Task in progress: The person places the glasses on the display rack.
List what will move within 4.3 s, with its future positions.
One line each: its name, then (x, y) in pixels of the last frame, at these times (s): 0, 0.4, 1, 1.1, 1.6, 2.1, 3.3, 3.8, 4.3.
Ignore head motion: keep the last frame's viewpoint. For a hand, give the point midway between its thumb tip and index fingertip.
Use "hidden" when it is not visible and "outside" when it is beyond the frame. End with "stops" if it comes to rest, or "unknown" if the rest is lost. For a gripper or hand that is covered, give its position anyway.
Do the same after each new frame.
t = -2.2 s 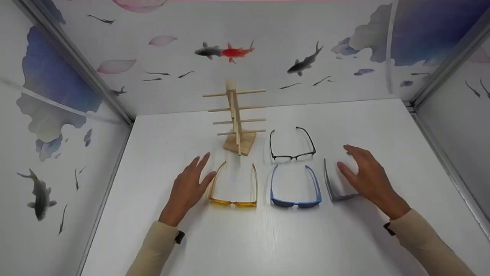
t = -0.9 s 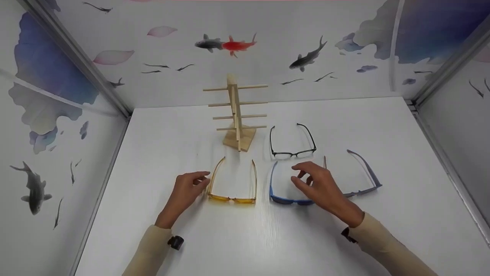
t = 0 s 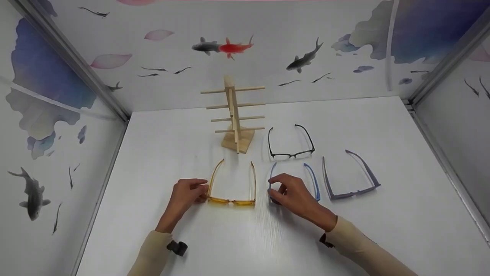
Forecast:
yellow sunglasses: (231, 202) (231, 202) (230, 201) (229, 199) (231, 197) (234, 192) (239, 173) (238, 166) (236, 161)
left hand: (212, 185) (215, 186) (214, 186) (214, 185) (214, 182) (216, 177) (220, 162) (220, 156) (219, 151)
right hand: (271, 188) (268, 189) (260, 186) (258, 186) (258, 185) (262, 181) (265, 163) (263, 156) (262, 152)

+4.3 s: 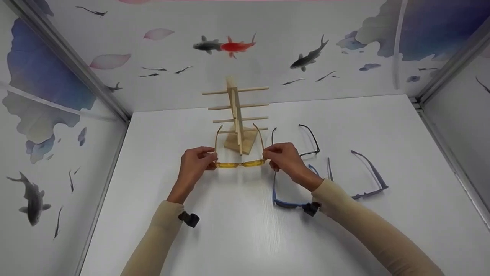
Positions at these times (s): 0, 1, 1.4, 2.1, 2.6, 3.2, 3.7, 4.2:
yellow sunglasses: (240, 163) (239, 156) (240, 152) stops
left hand: (221, 153) (221, 146) (221, 143) (224, 141) (222, 142) (221, 155) (228, 163) (235, 170)
right hand: (265, 154) (265, 147) (265, 144) (266, 142) (271, 140) (285, 153) (302, 165) (316, 173)

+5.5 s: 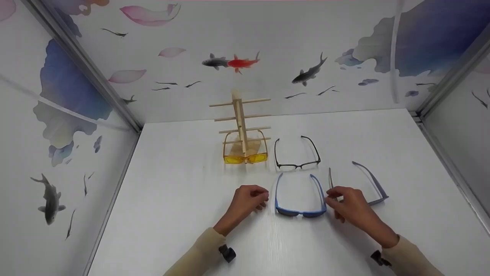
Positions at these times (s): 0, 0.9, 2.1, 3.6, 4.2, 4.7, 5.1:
blue sunglasses: (301, 213) (301, 213) (291, 219) (270, 210) (261, 204) (256, 199) (254, 193)
left hand: (272, 194) (281, 195) (270, 200) (249, 193) (240, 188) (236, 182) (234, 176)
right hand: (327, 198) (325, 200) (316, 201) (294, 191) (286, 184) (282, 179) (281, 174)

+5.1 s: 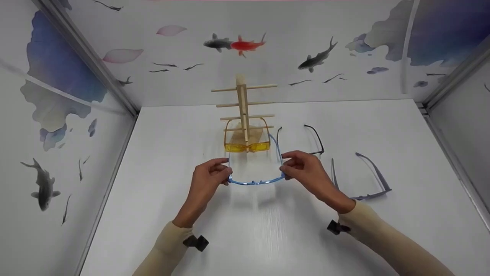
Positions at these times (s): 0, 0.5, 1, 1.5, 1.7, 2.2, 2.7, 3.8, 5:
blue sunglasses: (256, 182) (255, 174) (252, 165) (251, 158) (250, 154) (249, 147) (249, 143) (246, 137) (246, 137)
left hand: (235, 165) (234, 157) (232, 149) (230, 142) (230, 139) (228, 133) (228, 128) (228, 125) (218, 131)
right hand: (284, 164) (283, 156) (280, 148) (279, 140) (278, 138) (276, 132) (275, 128) (273, 125) (288, 129)

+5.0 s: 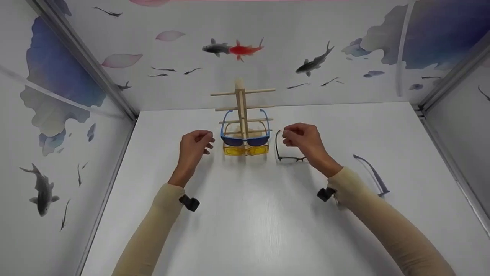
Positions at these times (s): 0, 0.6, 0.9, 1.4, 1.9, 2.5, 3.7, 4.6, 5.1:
black thin-framed eyeglasses: (299, 159) (299, 159) (299, 159) (299, 159) (299, 159) (299, 159) (302, 161) (307, 171) (307, 173)
left hand: (217, 134) (220, 153) (227, 160) (245, 165) (265, 164) (279, 159) (285, 159) (287, 162) (286, 164)
right hand: (286, 133) (302, 146) (310, 148) (323, 150) (329, 149) (326, 149) (325, 151) (331, 159) (332, 161)

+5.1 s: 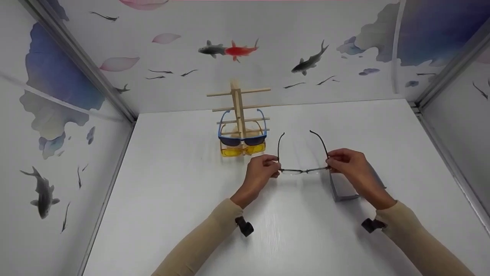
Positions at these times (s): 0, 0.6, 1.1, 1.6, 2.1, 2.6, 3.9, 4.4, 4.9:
black thin-framed eyeglasses: (304, 171) (302, 172) (302, 170) (300, 168) (297, 165) (288, 163) (255, 156) (246, 148) (243, 139)
left hand: (284, 162) (281, 161) (280, 158) (279, 156) (274, 153) (264, 151) (230, 145) (224, 138) (221, 129)
right hand: (329, 159) (329, 158) (328, 157) (329, 154) (326, 150) (317, 148) (284, 140) (276, 134) (272, 126)

